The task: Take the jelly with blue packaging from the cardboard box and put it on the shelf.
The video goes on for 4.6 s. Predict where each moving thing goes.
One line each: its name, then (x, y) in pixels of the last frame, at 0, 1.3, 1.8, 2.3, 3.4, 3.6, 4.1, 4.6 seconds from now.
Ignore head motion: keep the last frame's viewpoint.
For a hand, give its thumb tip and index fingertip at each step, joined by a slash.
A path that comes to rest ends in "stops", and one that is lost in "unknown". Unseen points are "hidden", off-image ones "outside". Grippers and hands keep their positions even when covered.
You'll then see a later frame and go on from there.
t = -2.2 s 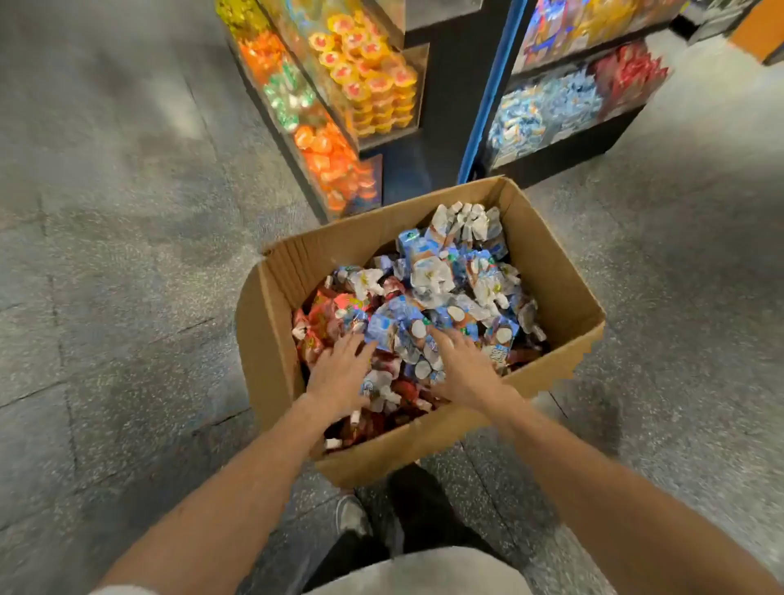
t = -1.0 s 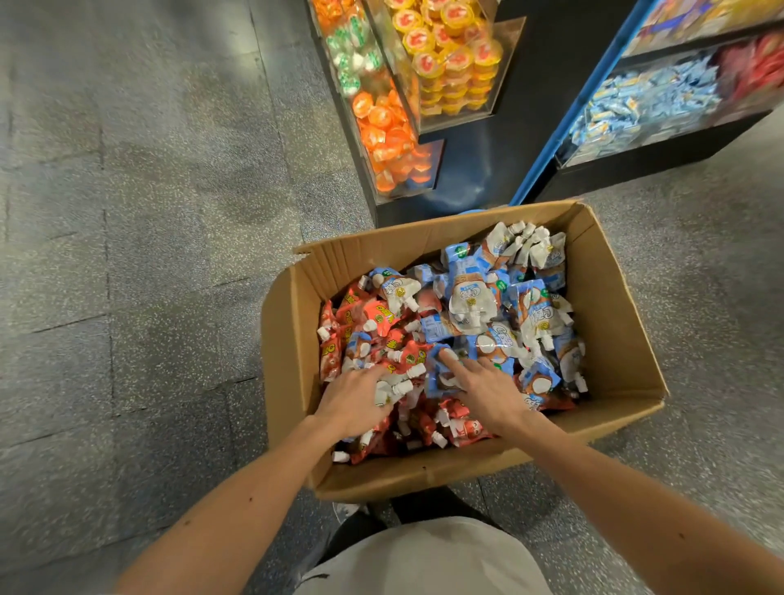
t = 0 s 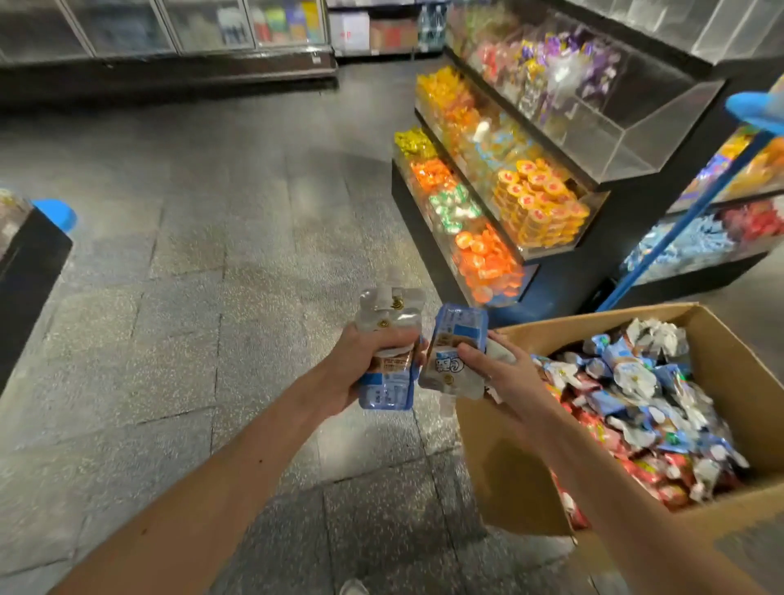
blue jelly pouches: (388, 350) (458, 81) (529, 66) (596, 47) (598, 103) (595, 106) (594, 81) (604, 57)
bunch of blue jelly pouches: (456, 351) (488, 93) (552, 87) (621, 79) (621, 100) (618, 104) (618, 104) (614, 118)
left hand: (420, 338)/(422, 341) (478, 77)/(485, 81) (553, 63)/(554, 88) (614, 59)/(619, 67) (603, 119)/(600, 114) (600, 121)/(601, 114) (613, 101)/(618, 104) (616, 110)/(607, 115)
right hand: (458, 354)/(455, 339) (482, 71)/(499, 86) (562, 60)/(558, 84) (620, 62)/(614, 73) (624, 90)/(618, 95) (622, 93)/(617, 98) (624, 90)/(619, 101) (622, 106)/(622, 115)

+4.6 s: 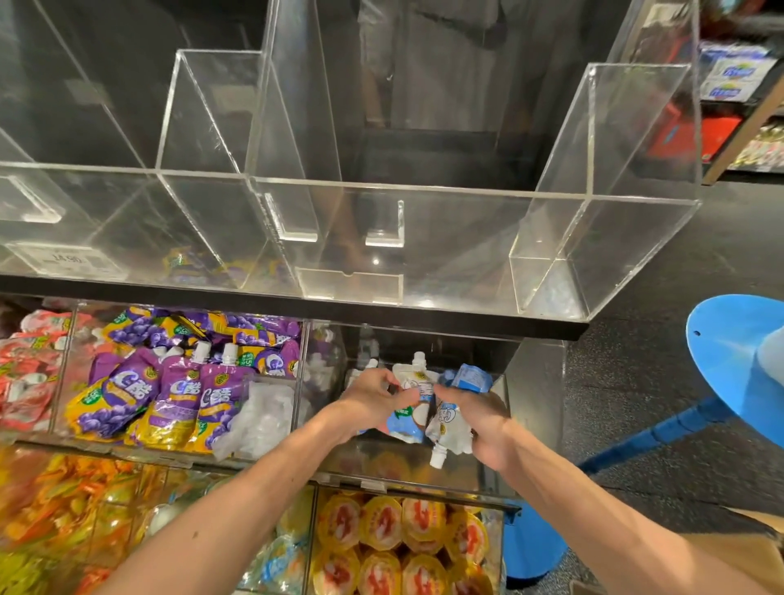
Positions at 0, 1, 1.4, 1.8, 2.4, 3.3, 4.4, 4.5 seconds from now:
bunch of blue jelly pouches: (435, 407) (438, 412) (424, 393) (435, 405) (439, 406) (398, 390) stops
left hand: (421, 392)/(403, 394) (430, 370)/(432, 392) (431, 375)/(420, 367) (426, 433)/(427, 398) (432, 429)/(433, 417) outside outside outside
right hand: (429, 388)/(435, 390) (432, 381)/(426, 391) (438, 396)/(455, 396) (457, 414)/(449, 390) (453, 429)/(447, 402) outside outside outside

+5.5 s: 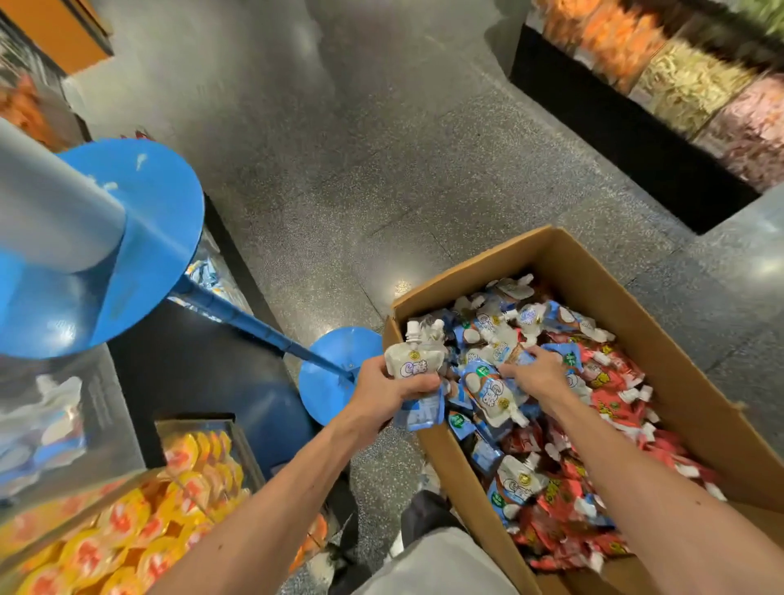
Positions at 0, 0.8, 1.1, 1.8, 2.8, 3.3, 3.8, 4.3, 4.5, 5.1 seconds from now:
bunch of blue jelly pouches: (419, 374) (136, 507) outside outside outside outside outside outside outside outside
left hand: (438, 385)/(428, 371) (60, 563)/(148, 483) outside outside outside outside outside outside outside outside
right hand: (498, 369)/(526, 350) (193, 518)/(207, 493) outside outside (40, 417)/(51, 398) outside outside outside outside outside/(16, 418)

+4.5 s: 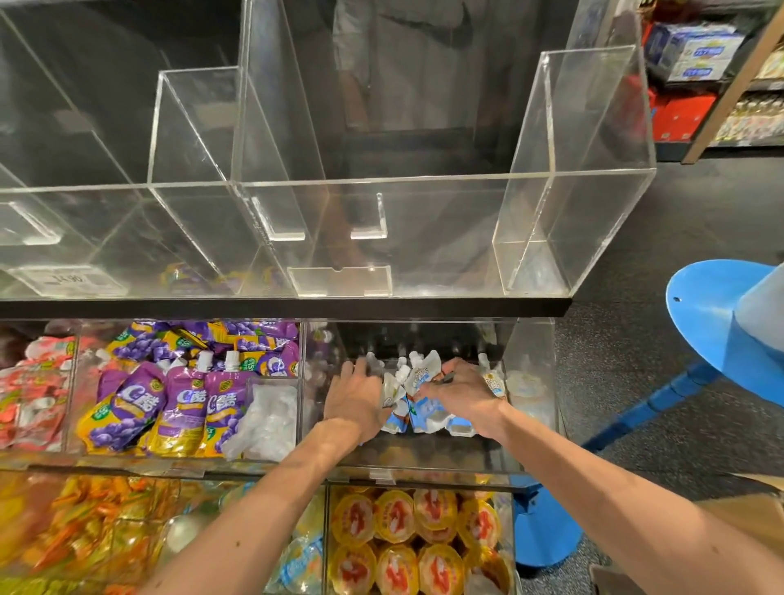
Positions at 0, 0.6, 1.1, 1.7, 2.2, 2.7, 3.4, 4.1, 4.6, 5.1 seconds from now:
bunch of blue jelly pouches: (408, 399) (402, 393) (405, 397) (377, 387) stops
left hand: (390, 404)/(373, 384) (407, 377)/(379, 361) (399, 376)/(373, 352) (398, 384)/(398, 382) outside outside outside outside outside outside
right hand: (419, 386)/(437, 372) (441, 385)/(448, 378) (421, 382)/(433, 380) (430, 388)/(436, 377) outside outside outside outside outside outside

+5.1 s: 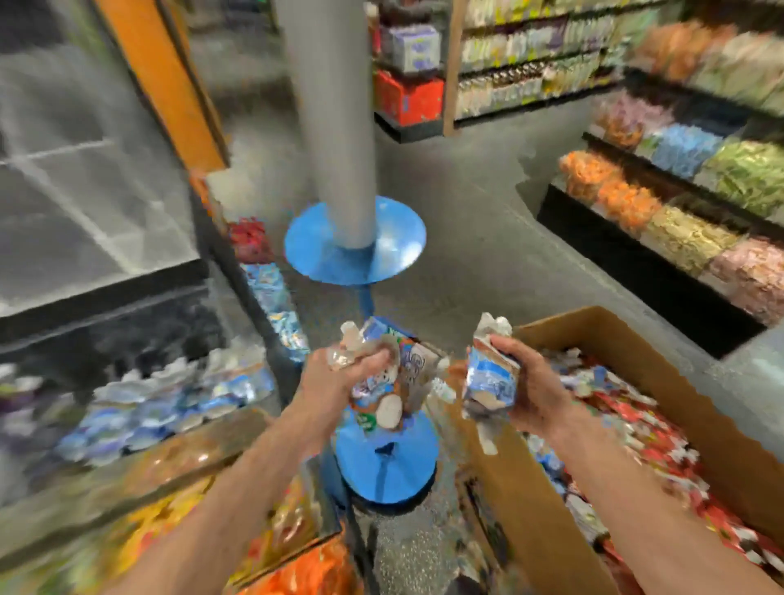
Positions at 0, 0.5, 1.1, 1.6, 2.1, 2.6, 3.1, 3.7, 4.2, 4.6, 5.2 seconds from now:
blue jelly pouches: (390, 374) outside (26, 415) (119, 383) (80, 405) outside stops
bunch of blue jelly pouches: (490, 378) (177, 465) (210, 356) (183, 349) (132, 375) (71, 361) (117, 348) (114, 357) (45, 384) (12, 404) (74, 412)
left hand: (395, 365)/(388, 354) (126, 445)/(151, 432) (73, 414)/(90, 405) (191, 366)/(183, 353) (188, 354)/(183, 359) (105, 349)/(116, 334) (177, 377)/(194, 344) (213, 378)/(219, 379) (72, 358)/(99, 341) outside (61, 490)/(68, 479)
right hand: (486, 340)/(465, 358) (172, 407)/(159, 432) (216, 319)/(187, 340) (190, 322)/(175, 337) (160, 346)/(151, 352) (94, 336)/(109, 338) (150, 316)/(155, 315) (150, 330)/(152, 326) (81, 347)/(98, 347) (96, 381)/(84, 375) (107, 408)/(124, 388)

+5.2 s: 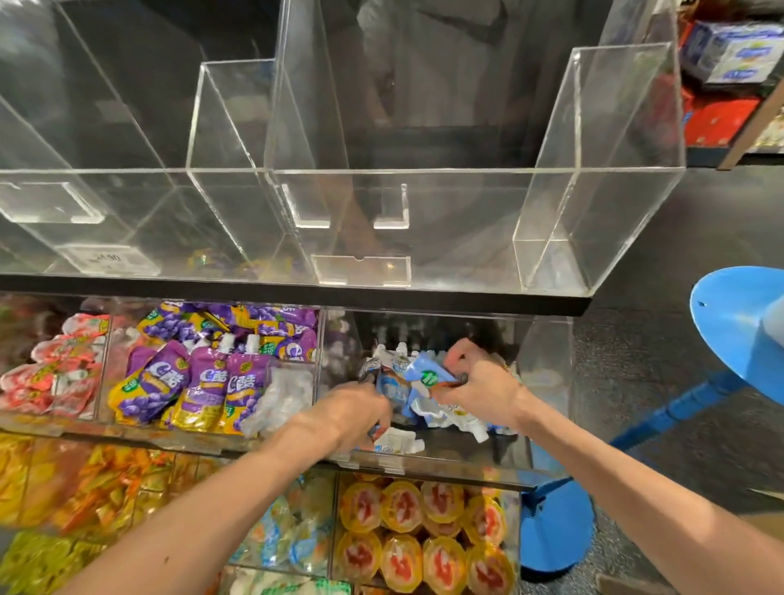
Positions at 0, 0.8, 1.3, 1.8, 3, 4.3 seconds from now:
bunch of blue jelly pouches: (423, 390) (386, 429) (398, 428) (420, 462) hidden hidden
left hand: (372, 440)/(376, 432) (363, 426)/(372, 409) (368, 412)/(375, 406) (609, 456)/(597, 448) outside outside
right hand: (430, 391)/(444, 378) (397, 437)/(388, 419) (406, 410)/(411, 421) (644, 497)/(645, 492) outside outside

